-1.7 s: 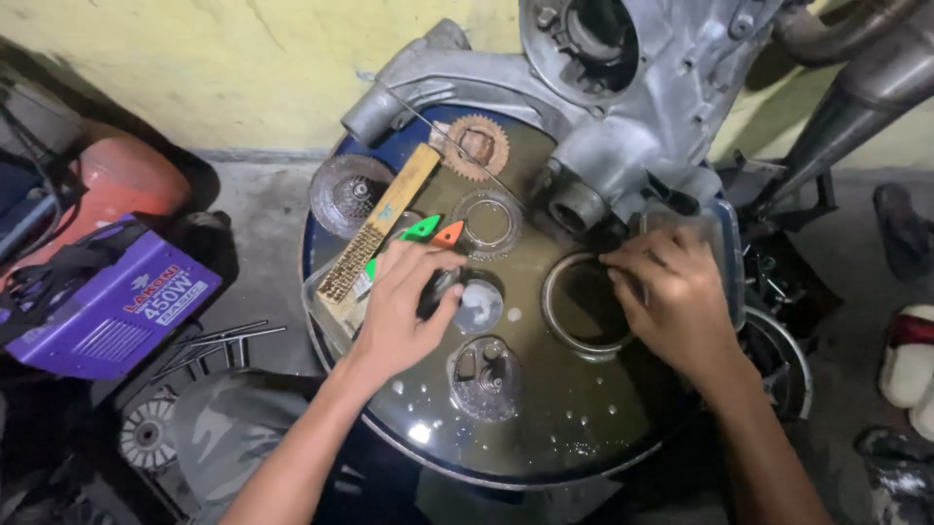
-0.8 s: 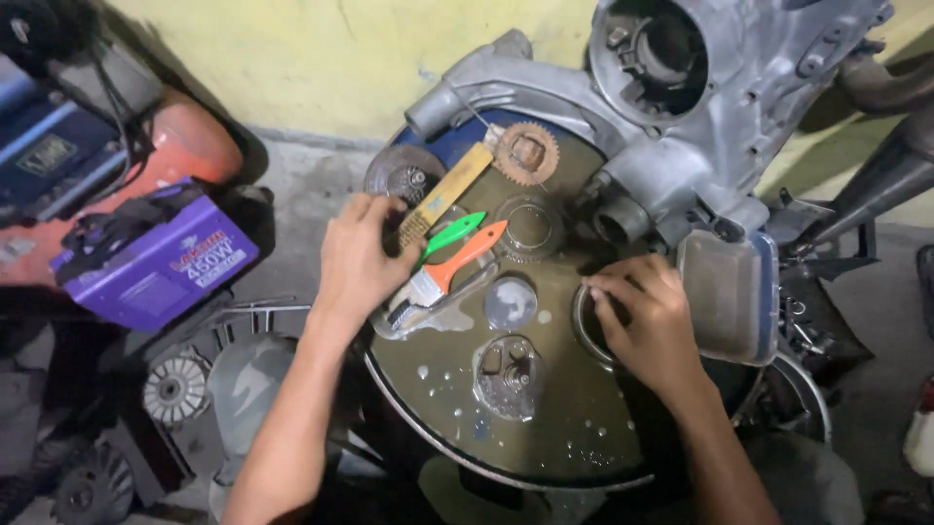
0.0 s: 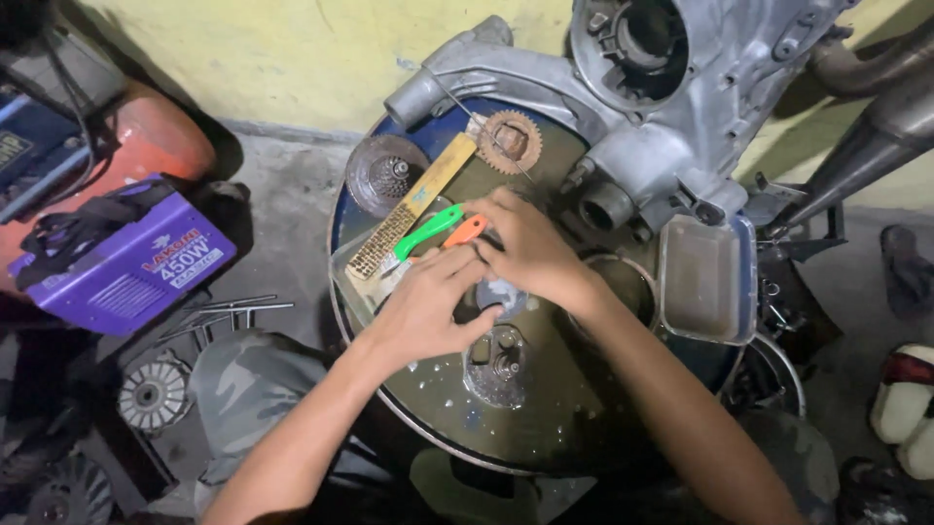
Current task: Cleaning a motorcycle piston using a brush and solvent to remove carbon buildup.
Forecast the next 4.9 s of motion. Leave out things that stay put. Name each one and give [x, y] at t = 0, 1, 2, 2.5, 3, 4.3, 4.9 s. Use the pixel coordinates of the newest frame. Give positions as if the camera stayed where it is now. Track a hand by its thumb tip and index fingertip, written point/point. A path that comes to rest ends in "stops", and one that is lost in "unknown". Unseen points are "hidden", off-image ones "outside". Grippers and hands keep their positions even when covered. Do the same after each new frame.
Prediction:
orange-handled paintbrush: [461, 236] [616, 245] [634, 257] [646, 249] [633, 249] [701, 239] [684, 238]
metal motorcycle piston: [499, 296] [499, 296] [499, 296] [505, 291] [516, 294] [554, 273] [544, 269]
left hand: [496, 310]/[493, 281] [506, 273]/[500, 263] [531, 279]/[518, 276] [494, 325]/[517, 274] [519, 323]/[525, 268] [579, 292]/[574, 239] [558, 278]/[561, 232]
right hand: [478, 243]/[466, 210] [661, 226]/[667, 205] [617, 260]/[618, 249] [644, 253]/[634, 246] [586, 266]/[598, 261] [645, 265]/[665, 252] [650, 261]/[667, 251]

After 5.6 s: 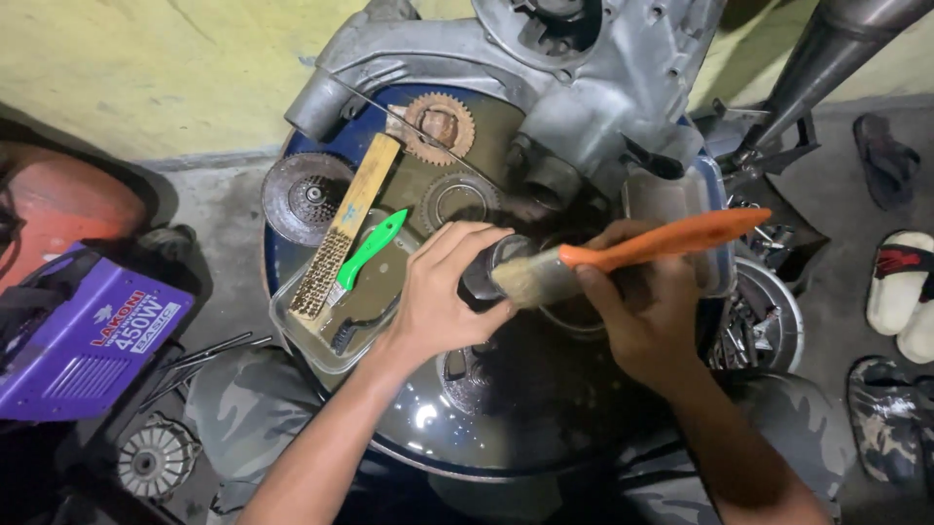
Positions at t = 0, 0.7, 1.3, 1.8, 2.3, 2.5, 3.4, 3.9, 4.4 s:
orange-handled paintbrush: [616, 254] [622, 233] [629, 240] [627, 246] [639, 241] [614, 266] [629, 241] [526, 246] [568, 235]
metal motorcycle piston: [493, 273] [494, 278] [502, 280] [496, 281] [499, 280] [497, 283] [480, 266] [450, 242] [458, 241]
left hand: [512, 294]/[509, 233] [518, 301]/[515, 245] [522, 305]/[519, 248] [520, 304]/[516, 245] [520, 305]/[516, 246] [519, 306]/[511, 249] [501, 293]/[491, 231] [478, 268]/[448, 203] [482, 267]/[456, 204]
right hand: [586, 264]/[594, 243] [596, 251]/[609, 232] [600, 250]/[615, 233] [595, 254]/[611, 235] [595, 259]/[616, 239] [577, 268]/[600, 252] [603, 252]/[618, 236] [521, 268]/[533, 268] [550, 250]/[562, 230]

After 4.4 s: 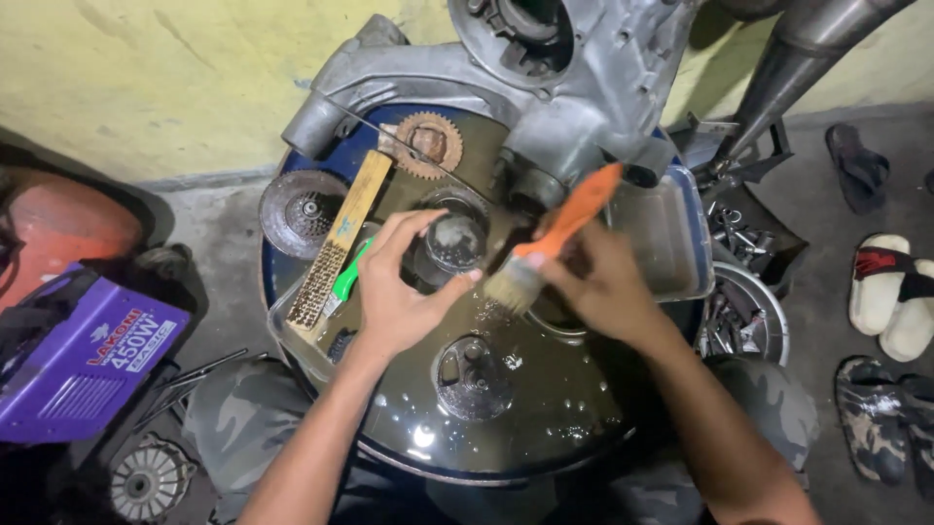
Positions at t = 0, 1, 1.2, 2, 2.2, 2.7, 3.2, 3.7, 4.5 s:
orange-handled paintbrush: [552, 241] [576, 232] [572, 234] [580, 237] [547, 254] [509, 275] [508, 282] [555, 248] [551, 269]
metal motorcycle piston: [448, 248] [470, 275] [469, 273] [444, 243] [443, 241] [445, 241] [439, 238] [447, 245] [474, 279]
left hand: [471, 273]/[445, 214] [489, 296]/[479, 239] [489, 295]/[481, 239] [464, 268]/[436, 212] [466, 267]/[436, 211] [469, 266]/[437, 212] [465, 261]/[430, 209] [472, 269]/[441, 213] [495, 302]/[483, 245]
right hand: [534, 255]/[546, 236] [547, 242]/[566, 215] [547, 243]/[563, 218] [548, 248]/[554, 226] [519, 265]/[529, 260] [492, 290]/[512, 292] [489, 294]/[498, 293] [529, 274]/[533, 271] [515, 274]/[518, 257]

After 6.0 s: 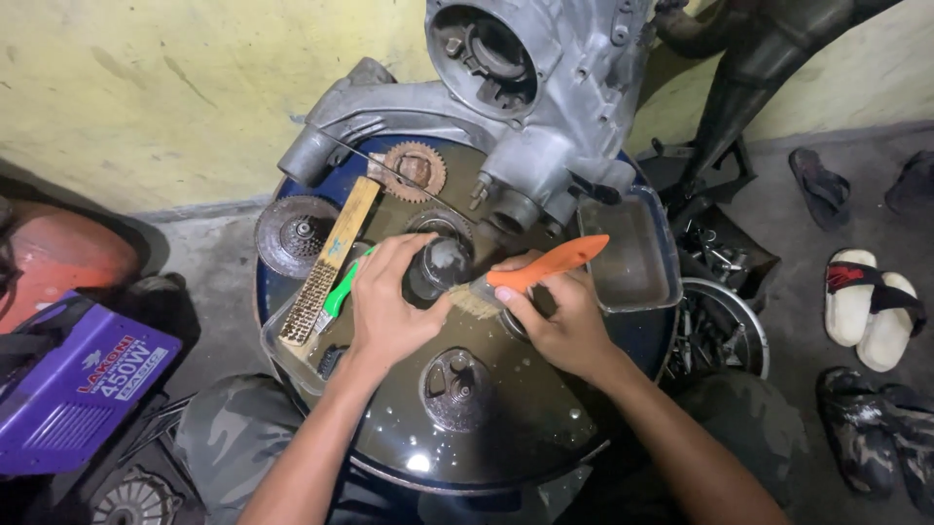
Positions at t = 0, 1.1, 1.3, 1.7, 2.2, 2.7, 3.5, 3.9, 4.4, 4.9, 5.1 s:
orange-handled paintbrush: [525, 276] [525, 273] [522, 272] [520, 278] [522, 274] [521, 275] [521, 275] [519, 272] [529, 261] [480, 277] [497, 268]
metal motorcycle piston: [439, 267] [439, 269] [434, 271] [439, 269] [439, 266] [435, 270] [438, 270] [436, 268] [423, 256] stops
left hand: [441, 294]/[435, 239] [437, 298]/[436, 238] [441, 296]/[436, 241] [443, 296]/[435, 240] [451, 295]/[435, 241] [445, 297]/[434, 240] [446, 297]/[437, 242] [449, 295]/[435, 241] [443, 279]/[415, 228] stops
right hand: [499, 287]/[495, 264] [496, 285]/[504, 287] [497, 290]/[496, 280] [495, 288]/[504, 281] [495, 283]/[514, 296] [476, 284]/[512, 287] [492, 280]/[512, 298] [498, 282]/[498, 273] [510, 273]/[514, 271] [471, 295]/[492, 299] [490, 287]/[517, 292]

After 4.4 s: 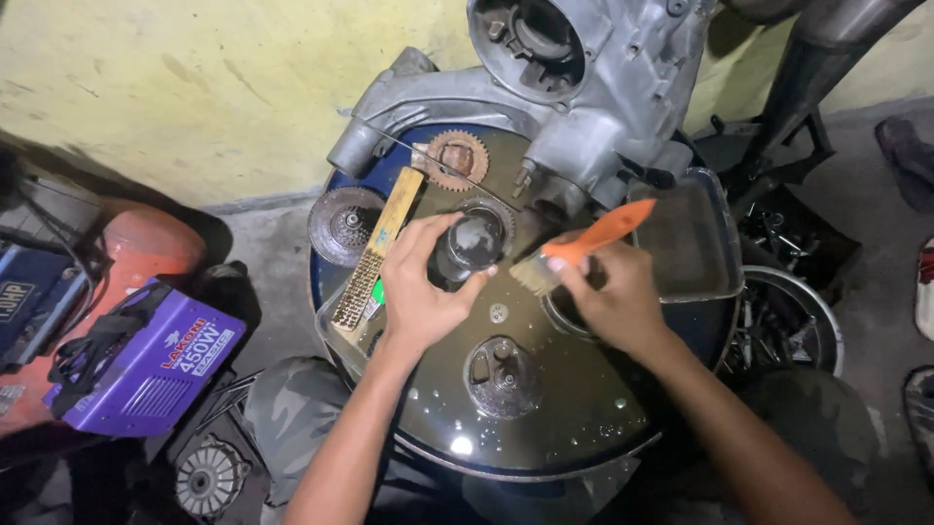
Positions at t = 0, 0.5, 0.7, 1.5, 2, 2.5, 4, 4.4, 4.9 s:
orange-handled paintbrush: [576, 249] [525, 266] [543, 256] [582, 249] [578, 257] [519, 280] [588, 232] [544, 258] [537, 261]
metal motorcycle piston: [468, 245] [467, 244] [470, 245] [490, 271] [480, 270] [470, 251] [494, 273] [455, 232] [464, 238]
left hand: [488, 268]/[461, 218] [494, 266]/[462, 216] [494, 268]/[465, 217] [518, 296]/[499, 241] [507, 291]/[491, 236] [489, 277]/[468, 221] [519, 287]/[508, 235] [441, 225]/[434, 184] [447, 230]/[450, 200]
right hand: [556, 261]/[561, 260] [516, 284]/[538, 288] [536, 276]/[564, 281] [555, 257]/[553, 241] [547, 265]/[539, 253] [504, 295]/[512, 296] [559, 246]/[563, 232] [526, 260]/[530, 247] [522, 276]/[525, 266]

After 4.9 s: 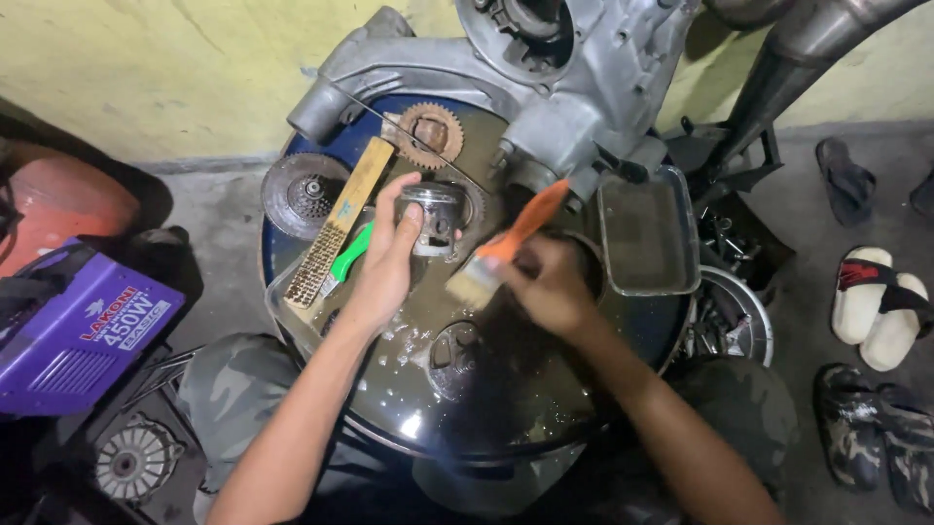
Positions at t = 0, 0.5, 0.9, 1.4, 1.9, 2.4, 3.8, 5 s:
orange-handled paintbrush: [505, 248] [573, 214] [542, 252] [546, 232] [546, 227] [567, 224] [543, 229] [536, 241]
metal motorcycle piston: [432, 219] [465, 239] [467, 241] [451, 230] [450, 226] [475, 260] [446, 232] [442, 237]
left hand: [414, 209]/[419, 177] [447, 227]/[456, 200] [463, 238]/[462, 209] [468, 237]/[443, 197] [426, 213]/[438, 189] [452, 229]/[469, 222] [424, 210]/[433, 187] [455, 227]/[453, 202]
right hand: [488, 263]/[492, 252] [534, 217]/[543, 210] [509, 258]/[522, 243] [526, 250]/[546, 242] [523, 242]/[541, 252] [533, 235]/[545, 215] [513, 230]/[523, 219] [509, 254]/[515, 254]

